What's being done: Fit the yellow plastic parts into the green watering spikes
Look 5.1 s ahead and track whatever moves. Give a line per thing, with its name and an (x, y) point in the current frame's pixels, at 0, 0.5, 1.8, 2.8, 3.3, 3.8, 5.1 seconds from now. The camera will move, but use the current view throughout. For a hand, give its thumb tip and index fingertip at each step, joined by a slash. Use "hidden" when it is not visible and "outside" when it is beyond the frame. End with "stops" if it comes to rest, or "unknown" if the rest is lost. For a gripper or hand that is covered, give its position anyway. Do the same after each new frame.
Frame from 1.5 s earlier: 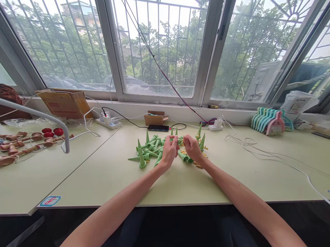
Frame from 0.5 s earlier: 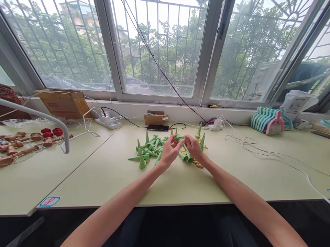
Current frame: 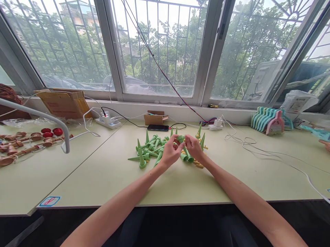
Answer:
left hand: (185, 143)/(182, 139) (184, 144)/(183, 140) (176, 135)/(177, 137) (179, 136)/(178, 139) (179, 137)/(179, 140) (181, 137)/(178, 138) (182, 139)/(178, 137)

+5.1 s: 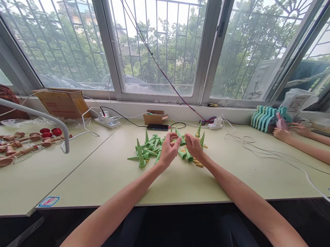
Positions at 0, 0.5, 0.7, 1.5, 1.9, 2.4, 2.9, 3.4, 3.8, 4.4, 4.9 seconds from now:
left hand: (182, 138)/(178, 137) (182, 138)/(179, 135) (181, 138)/(179, 135) (182, 140)/(182, 133) (182, 141)/(183, 134) (182, 138)/(183, 135) (183, 138)/(181, 144) (186, 140)/(179, 146) (188, 140)/(182, 152) (191, 145)/(183, 152) (190, 146)/(184, 151)

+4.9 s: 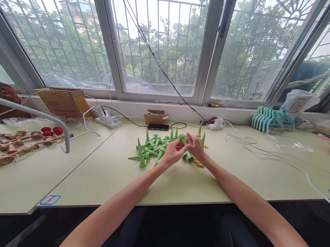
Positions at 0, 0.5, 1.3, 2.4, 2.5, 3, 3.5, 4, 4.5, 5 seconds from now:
left hand: (190, 146)/(184, 151) (187, 147)/(183, 149) (185, 147)/(182, 149) (175, 133)/(179, 144) (175, 133)/(180, 145) (178, 134)/(181, 148) (181, 136)/(183, 147) (183, 137)/(183, 147) (185, 140)/(179, 147) (186, 141)/(180, 147)

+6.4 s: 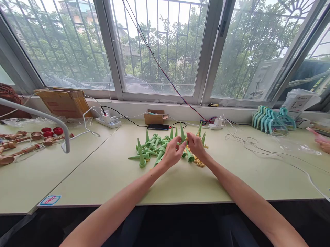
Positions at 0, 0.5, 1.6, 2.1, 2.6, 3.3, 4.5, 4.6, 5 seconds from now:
left hand: (187, 142)/(184, 145) (186, 143)/(184, 143) (187, 143)/(184, 143) (186, 143)/(183, 144) (183, 138)/(181, 142) (185, 139)/(182, 140) (181, 140)/(177, 135) (179, 137)/(176, 138) (179, 134)/(181, 146)

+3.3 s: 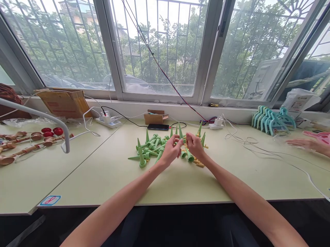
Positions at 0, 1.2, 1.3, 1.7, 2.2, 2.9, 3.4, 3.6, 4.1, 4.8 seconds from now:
green watering spike: (180, 134) (180, 137) (179, 137) (180, 139) (183, 142) (185, 142) (184, 144) (180, 144) (179, 142) (184, 144)
left hand: (185, 139)/(182, 140) (181, 140)/(177, 135) (179, 137)/(176, 138) (179, 134)/(181, 146) (181, 136)/(181, 146) (184, 137)/(183, 147) (184, 137)/(181, 146) (182, 137)/(182, 143) (180, 135)/(180, 141) (185, 137)/(182, 147)

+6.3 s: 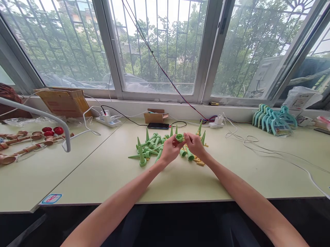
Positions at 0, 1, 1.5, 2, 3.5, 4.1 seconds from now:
left hand: (186, 142)/(181, 144) (175, 134)/(177, 143) (179, 135)/(181, 143) (182, 136)/(180, 141) (184, 139)/(183, 136) (184, 139)/(181, 138)

